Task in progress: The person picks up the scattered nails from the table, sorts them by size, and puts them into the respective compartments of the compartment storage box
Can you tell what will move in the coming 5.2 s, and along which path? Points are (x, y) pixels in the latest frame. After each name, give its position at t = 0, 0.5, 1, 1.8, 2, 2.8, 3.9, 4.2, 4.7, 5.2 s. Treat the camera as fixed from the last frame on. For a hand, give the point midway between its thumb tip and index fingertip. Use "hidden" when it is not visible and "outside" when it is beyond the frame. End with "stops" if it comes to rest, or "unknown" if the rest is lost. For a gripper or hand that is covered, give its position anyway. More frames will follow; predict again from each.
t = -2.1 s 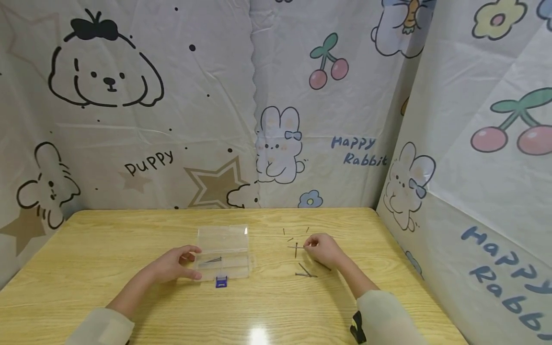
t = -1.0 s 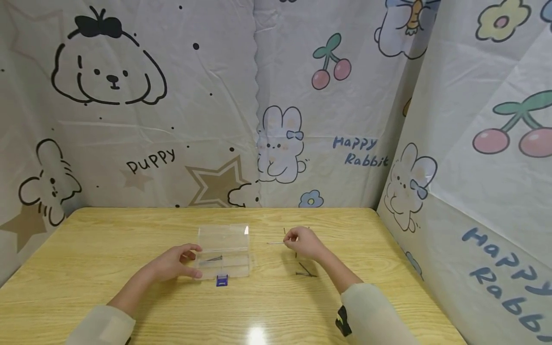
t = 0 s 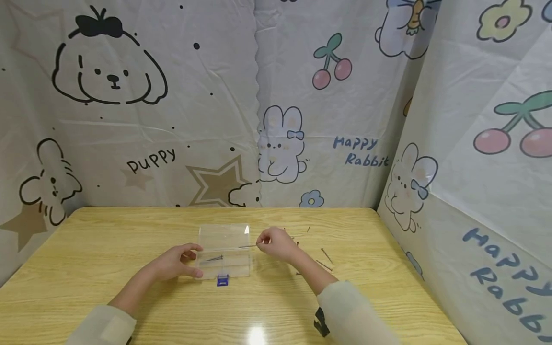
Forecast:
long steel nail: (248, 246) (229, 249) (215, 253) (207, 257) (207, 257) (207, 257) hidden hidden hidden hidden
right hand: (258, 243) (241, 247) (227, 252) (220, 255) (219, 255) (218, 254) (235, 248) (251, 245) (275, 248) (295, 259)

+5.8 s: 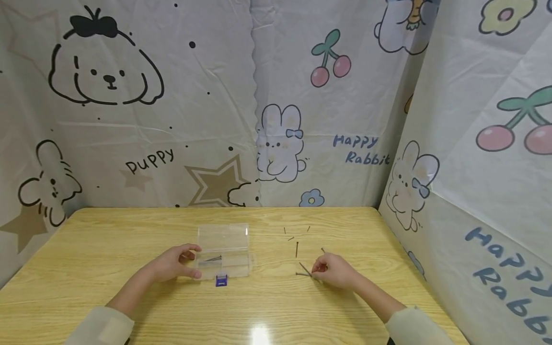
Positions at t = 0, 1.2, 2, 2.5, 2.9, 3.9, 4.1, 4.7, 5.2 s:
long steel nail: (304, 275) (305, 271) (311, 256) (310, 253) (308, 247) (289, 245) (280, 244) (269, 243) (262, 242)
right hand: (310, 271) (312, 269) (317, 256) (316, 254) (315, 247) (297, 244) (288, 244) (279, 242) (272, 242)

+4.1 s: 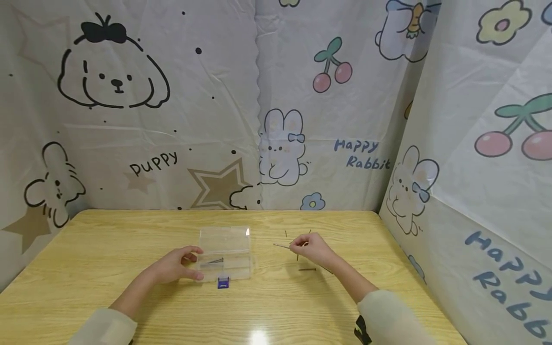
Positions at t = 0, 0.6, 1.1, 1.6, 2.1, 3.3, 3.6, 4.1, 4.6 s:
long steel nail: (282, 246) (272, 245) (265, 244) (255, 245) (246, 249) (212, 256) (207, 258) stops
right hand: (290, 246) (281, 244) (274, 244) (265, 246) (256, 248) (223, 254) (218, 255) stops

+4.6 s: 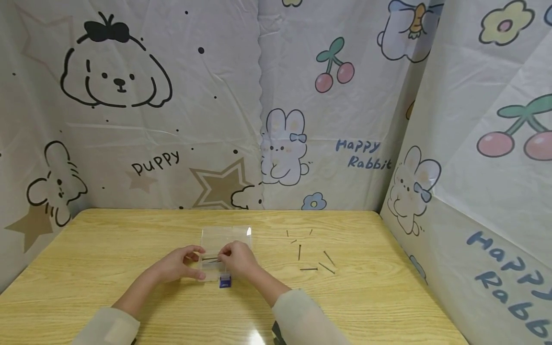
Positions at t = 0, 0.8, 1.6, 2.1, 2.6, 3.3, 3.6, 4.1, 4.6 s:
medium steel nail: (329, 258) (329, 258) (329, 258) hidden hidden (331, 257) (330, 256) (327, 252) (317, 251)
right hand: (220, 255) (227, 250) (276, 240) (303, 240) (322, 249) (334, 259) (335, 258) (332, 254) (324, 253)

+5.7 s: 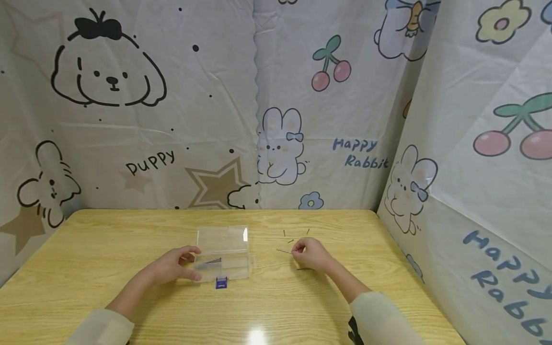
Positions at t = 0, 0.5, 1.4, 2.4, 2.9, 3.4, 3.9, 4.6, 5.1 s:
medium steel nail: (285, 251) (268, 252) (242, 256) (234, 258) (234, 267) stops
right hand: (292, 251) (277, 251) (252, 254) (244, 256) (245, 253) (271, 248) (297, 249) (326, 263) (329, 269)

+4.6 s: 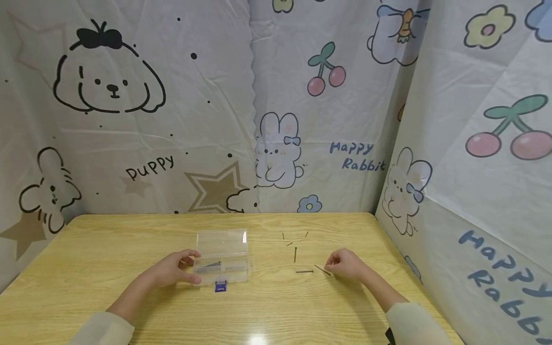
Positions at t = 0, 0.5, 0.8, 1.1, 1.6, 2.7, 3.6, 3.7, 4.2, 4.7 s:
medium steel nail: (323, 270) (322, 269) (323, 268) (322, 265) (313, 261) (281, 260) (257, 259) (254, 259) (242, 261) (234, 263)
right hand: (324, 265) (327, 271) (329, 268) (329, 265) (319, 260) (290, 259) (266, 257) (264, 257) (253, 258) (243, 260)

